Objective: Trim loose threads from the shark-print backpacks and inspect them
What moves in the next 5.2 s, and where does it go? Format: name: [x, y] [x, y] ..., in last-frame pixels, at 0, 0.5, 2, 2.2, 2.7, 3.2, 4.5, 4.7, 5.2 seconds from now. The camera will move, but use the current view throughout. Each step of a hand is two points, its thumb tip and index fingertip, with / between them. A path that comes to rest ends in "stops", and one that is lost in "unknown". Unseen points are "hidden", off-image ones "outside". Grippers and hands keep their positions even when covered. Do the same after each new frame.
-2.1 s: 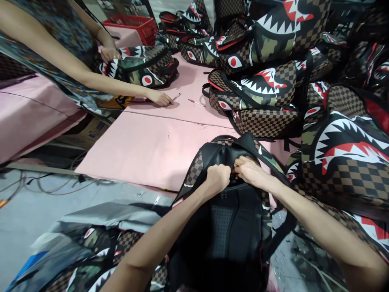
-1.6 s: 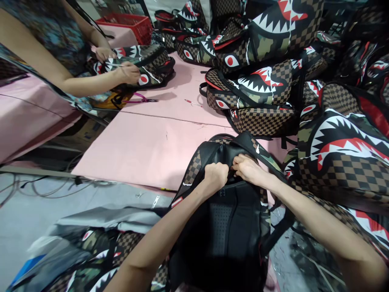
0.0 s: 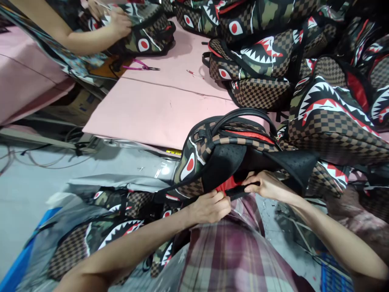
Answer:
shark-print backpack with black padded back: [228, 161] [227, 158] [229, 162] [230, 161] [233, 163] [231, 166] [218, 132] [215, 135] [214, 132]
small dark thread snips: hidden hidden [235, 170] [241, 172] [244, 186] hidden hidden hidden [254, 158]
left hand: [228, 205]/[228, 204] [224, 200]/[224, 200] [224, 201]/[223, 202] [221, 188]/[223, 183] [221, 186]/[223, 187] [220, 208]/[223, 212] [210, 106]/[213, 108] [197, 121]/[197, 118] [175, 162]/[175, 158]
right hand: [245, 188]/[240, 187] [242, 187]/[236, 186] [237, 177]/[233, 179] [241, 175]/[239, 175] [244, 189]/[241, 185] [249, 186]/[247, 190] [288, 155]/[282, 146] [269, 173]/[267, 169] [248, 159]/[249, 156]

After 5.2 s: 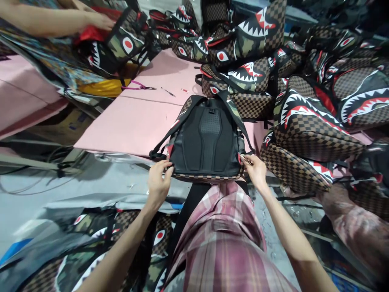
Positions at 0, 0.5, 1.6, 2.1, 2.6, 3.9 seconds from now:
shark-print backpack with black padded back: [208, 138] [211, 138] [210, 137] [212, 138] [219, 138] [211, 137]
small dark thread snips: [246, 160] [251, 155] [249, 153] hidden hidden [205, 165]
left hand: [172, 168]/[172, 165] [187, 157]/[188, 157] [177, 153]/[169, 163] [180, 154]/[176, 164] [186, 161]/[185, 170] [182, 163]/[187, 167]
right hand: [241, 160]/[242, 159] [245, 154]/[246, 149] [242, 154]/[244, 150] [251, 156]/[252, 152] [259, 169]/[260, 173] [204, 166]/[207, 163]

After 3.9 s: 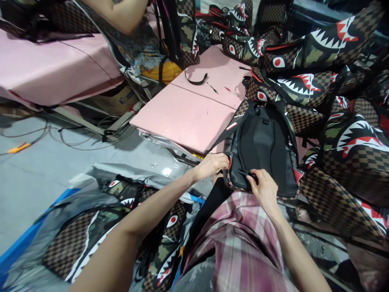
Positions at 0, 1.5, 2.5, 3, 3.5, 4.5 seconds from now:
shark-print backpack with black padded back: [263, 148] [265, 150] [267, 167] [262, 167] [264, 171] [244, 172]
small dark thread snips: [248, 174] [251, 205] [295, 209] [316, 212] [315, 217] [298, 184]
left hand: [227, 166]/[230, 171] [237, 168]/[234, 167] [240, 194]/[237, 193] [247, 194]/[242, 185] [255, 211]/[248, 209] [208, 173]/[204, 165]
right hand: [249, 176]/[249, 172] [255, 202]/[253, 193] [293, 215]/[287, 212] [309, 207]/[298, 206] [308, 210]/[300, 209] [290, 183]/[290, 177]

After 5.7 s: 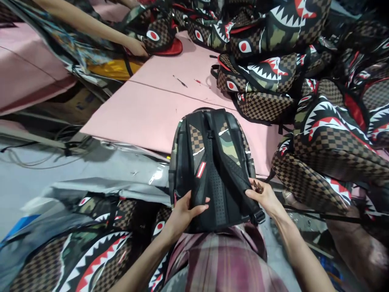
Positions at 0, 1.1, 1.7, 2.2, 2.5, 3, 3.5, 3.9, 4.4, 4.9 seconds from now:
small dark thread snips: [257, 187] [235, 191] [205, 196] [217, 188] [213, 190] [270, 164] [263, 164] [248, 174] [243, 177] [241, 178]
left hand: [208, 206]/[205, 196] [208, 202]/[207, 193] [208, 199]/[210, 192] [207, 201]/[209, 194] [207, 201]/[209, 194] [198, 190]/[205, 197] [201, 190]/[206, 197] [224, 184]/[227, 175] [231, 180]/[233, 169] [231, 180]/[234, 170]
right hand: [244, 191]/[240, 180] [235, 190]/[235, 176] [208, 192]/[203, 195] [214, 191]/[214, 186] [212, 191]/[211, 188] [261, 170]/[262, 165] [254, 162]/[252, 162] [244, 175]/[245, 168] [246, 177]/[246, 176] [243, 179]/[243, 177]

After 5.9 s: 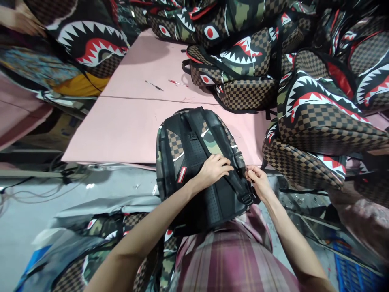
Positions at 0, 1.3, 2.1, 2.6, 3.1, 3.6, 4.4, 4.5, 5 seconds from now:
small dark thread snips: [244, 170] [236, 171] [234, 167] [240, 173] [241, 175] [239, 175] [236, 182] [236, 182] [248, 176]
left hand: [230, 173]/[233, 169] [230, 167]/[228, 171] [227, 163]/[227, 169] [232, 187]/[232, 181] [226, 179]/[228, 182] [228, 184]/[230, 183] [225, 184]/[228, 186] [225, 184]/[228, 186] [218, 183]/[216, 197]
right hand: [247, 171]/[246, 169] [236, 173]/[237, 171] [235, 169]/[235, 168] [231, 176]/[237, 182] [230, 178]/[238, 183] [229, 178]/[235, 184] [239, 184]/[239, 181] [238, 184]/[239, 181] [243, 179]/[243, 173]

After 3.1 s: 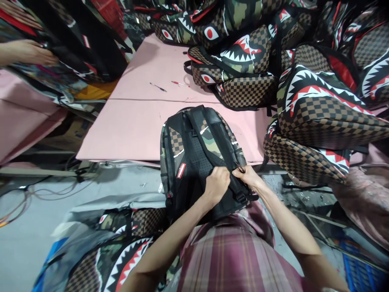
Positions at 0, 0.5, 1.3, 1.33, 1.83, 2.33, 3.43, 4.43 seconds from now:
small dark thread snips: [241, 169] [239, 169] [237, 175] [237, 175] [248, 170] hidden [238, 168] [232, 166]
left hand: [226, 173]/[228, 176] [229, 178]/[231, 178] [225, 178]/[229, 180] [226, 178]/[229, 180] [218, 176]/[218, 190] [218, 162]/[217, 158] [224, 173]/[219, 165] [219, 170]/[217, 172]
right hand: [230, 171]/[239, 177] [229, 172]/[235, 178] [239, 177]/[240, 175] [239, 177]/[239, 175] [243, 174]/[243, 167] unknown

